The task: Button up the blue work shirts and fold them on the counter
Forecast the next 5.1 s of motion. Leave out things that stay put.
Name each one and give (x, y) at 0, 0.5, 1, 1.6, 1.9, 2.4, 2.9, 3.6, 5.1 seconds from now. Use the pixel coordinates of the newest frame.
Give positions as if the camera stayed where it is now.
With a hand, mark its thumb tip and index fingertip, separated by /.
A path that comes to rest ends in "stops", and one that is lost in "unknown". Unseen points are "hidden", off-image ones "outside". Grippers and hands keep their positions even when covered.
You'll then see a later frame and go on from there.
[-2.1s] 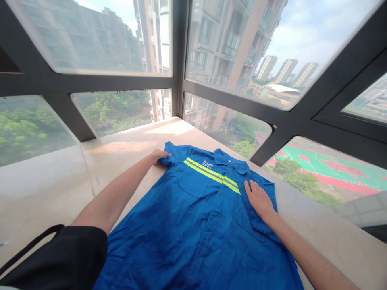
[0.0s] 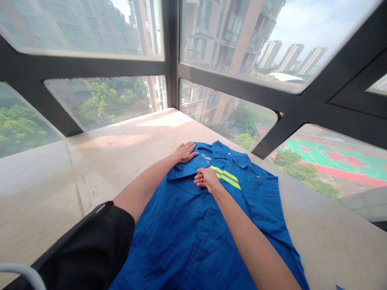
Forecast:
blue work shirt with reflective stripes: (206, 213) (207, 213) (208, 207) (211, 208) (212, 209) (209, 213) (205, 227) (197, 232) (198, 242)
left hand: (198, 153)/(196, 145) (201, 161)/(198, 152) (199, 161)/(196, 154) (200, 162)/(195, 153) (201, 162)/(195, 153) (192, 156)/(195, 157) (195, 156)/(197, 155) (162, 187)/(157, 173) outside
right hand: (197, 170)/(197, 173) (208, 154)/(204, 153) (198, 149)/(203, 144) (198, 145)/(208, 140) (198, 147)/(203, 141) (195, 154)/(195, 147) (198, 180)/(196, 170) (200, 184)/(200, 176) outside

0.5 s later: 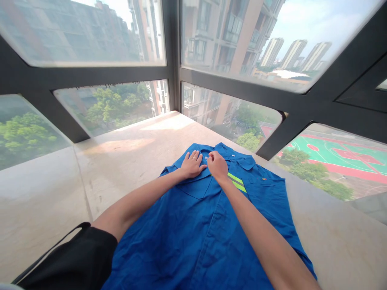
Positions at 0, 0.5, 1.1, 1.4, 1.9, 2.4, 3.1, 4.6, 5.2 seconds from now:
blue work shirt with reflective stripes: (212, 217) (213, 211) (216, 211) (217, 212) (214, 217) (210, 232) (202, 237) (204, 247) (203, 263)
left hand: (205, 164)/(201, 154) (203, 164)/(199, 156) (204, 165)/(199, 156) (204, 165)/(199, 155) (196, 159)/(198, 160) (199, 159)/(201, 158) (166, 191)/(162, 177) outside outside
right hand: (211, 157)/(208, 156) (201, 151)/(207, 146) (201, 147)/(211, 143) (202, 150)/(206, 143) (198, 157)/(198, 150) (203, 184)/(200, 174) (205, 187)/(204, 179) outside unknown

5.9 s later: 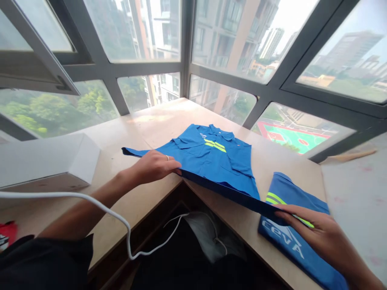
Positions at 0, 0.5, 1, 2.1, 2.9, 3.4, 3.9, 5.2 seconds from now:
blue work shirt with reflective stripes: (209, 161) (211, 161) (215, 156) (213, 146) (213, 154) (210, 150) (211, 148) (209, 145)
left hand: (176, 166)/(178, 169) (175, 154)/(170, 154) (203, 126)/(192, 122) (191, 115)/(183, 113) (192, 122)/(191, 122) (219, 141)/(218, 135) (199, 135)/(197, 129) (185, 150)/(185, 142)
right hand: (279, 216)/(271, 208) (297, 205)/(286, 197) (259, 141)/(255, 144) (251, 136)/(251, 139) (245, 140)/(246, 142) (219, 139)/(220, 135) (228, 142)/(233, 140) (226, 168)/(231, 162)

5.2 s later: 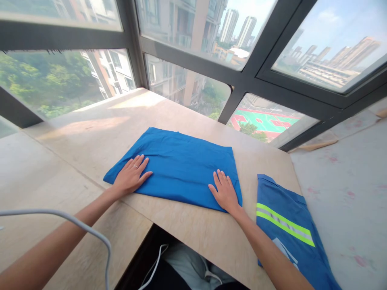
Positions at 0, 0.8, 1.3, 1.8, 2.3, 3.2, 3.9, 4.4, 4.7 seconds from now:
blue work shirt with reflective stripes: (180, 169) (180, 169) (184, 186) (186, 186) (187, 182) (186, 184) (187, 183) stops
left hand: (152, 173)/(150, 159) (95, 194)/(101, 192) (120, 178)/(114, 181) (109, 174)/(103, 179) (125, 170)/(120, 167) (121, 185)/(123, 173) unknown
right hand: (209, 185)/(213, 172) (217, 197)/(221, 182) (218, 203)/(220, 187) (218, 203)/(220, 186) (218, 205)/(220, 187) stops

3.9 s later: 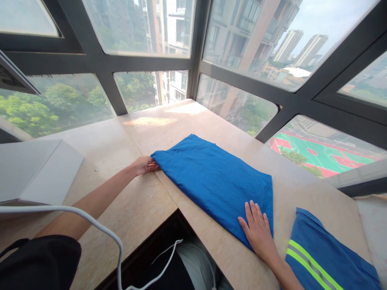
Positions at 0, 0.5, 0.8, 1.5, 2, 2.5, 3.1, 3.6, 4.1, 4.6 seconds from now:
blue work shirt with reflective stripes: (217, 182) (217, 182) (218, 182) (218, 181) (218, 181) (217, 181) (215, 180) (213, 181) (221, 183) (228, 188)
right hand: (240, 221)/(245, 204) (240, 221)/(245, 204) (240, 222)/(246, 204) (240, 222)/(245, 204) (240, 222)/(245, 204) (240, 221)/(245, 204) (241, 223)/(245, 205) (222, 188)/(223, 181) (198, 139)/(201, 145) (215, 146)/(219, 145)

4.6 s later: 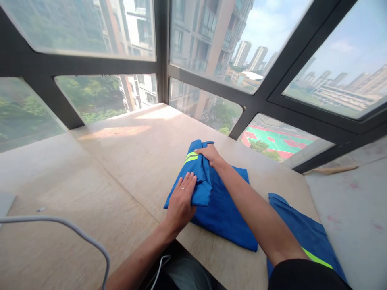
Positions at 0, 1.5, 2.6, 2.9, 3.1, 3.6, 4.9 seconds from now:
blue work shirt with reflective stripes: (212, 193) (230, 197) (222, 198) (222, 198) (222, 193) (218, 194) (219, 194)
left hand: (192, 197)/(199, 177) (240, 239)/(252, 220) (189, 218)/(203, 199) (185, 219)/(201, 202) (184, 219)/(199, 203) (187, 219)/(194, 199) (214, 186)/(209, 171)
right hand: (194, 152)/(197, 150) (242, 180)/(241, 177) (237, 184)/(238, 182) (240, 181)/(241, 178) (239, 172)/(239, 170) (235, 177)/(235, 179) (238, 199)/(241, 199)

